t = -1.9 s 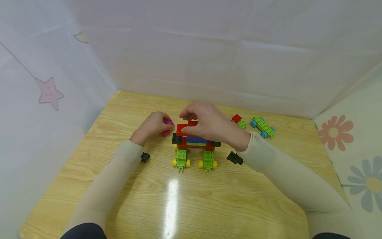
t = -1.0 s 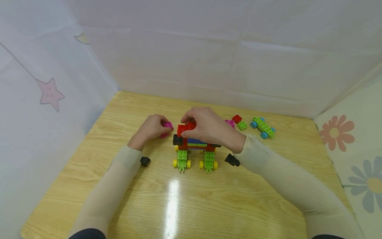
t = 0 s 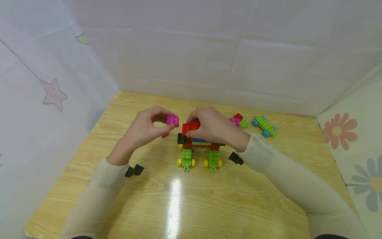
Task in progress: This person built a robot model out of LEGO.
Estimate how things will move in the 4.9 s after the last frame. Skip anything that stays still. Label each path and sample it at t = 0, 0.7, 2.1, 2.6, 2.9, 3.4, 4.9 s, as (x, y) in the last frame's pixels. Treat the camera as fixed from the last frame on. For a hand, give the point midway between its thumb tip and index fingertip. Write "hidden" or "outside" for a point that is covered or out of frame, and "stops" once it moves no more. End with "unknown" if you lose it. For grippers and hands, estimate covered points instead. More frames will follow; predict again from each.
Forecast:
pink 2x2 brick: (173, 121) (179, 122) (183, 125) (182, 126) (182, 126) (188, 125) (188, 125)
left hand: (169, 122) (175, 124) (174, 127) (174, 127) (173, 128) (157, 123) (159, 129)

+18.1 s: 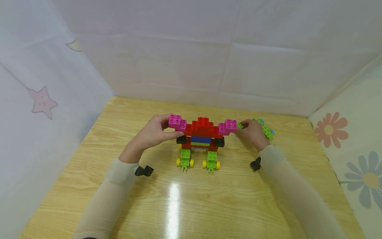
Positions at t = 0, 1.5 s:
lime green 2x2 brick: (240, 125) (229, 105)
right hand: (233, 127) (223, 107)

